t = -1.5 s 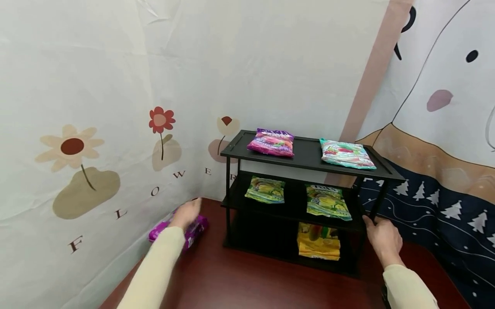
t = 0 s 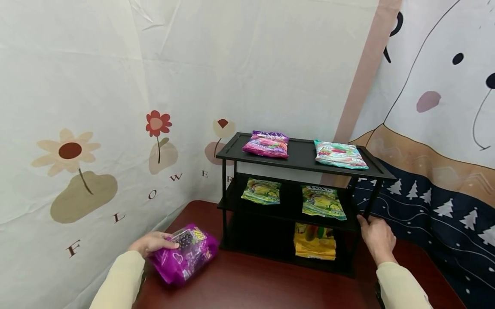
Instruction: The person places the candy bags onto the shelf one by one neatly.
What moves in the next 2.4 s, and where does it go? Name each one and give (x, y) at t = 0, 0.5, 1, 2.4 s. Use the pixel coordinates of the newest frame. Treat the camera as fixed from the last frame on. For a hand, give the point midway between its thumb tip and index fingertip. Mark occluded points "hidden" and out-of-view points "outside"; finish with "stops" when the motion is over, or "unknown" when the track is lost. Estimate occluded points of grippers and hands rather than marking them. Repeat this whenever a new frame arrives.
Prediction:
large purple grape candy bag: (186, 254) (216, 265) (246, 249) hidden
left hand: (170, 246) (199, 254) (224, 239) unknown

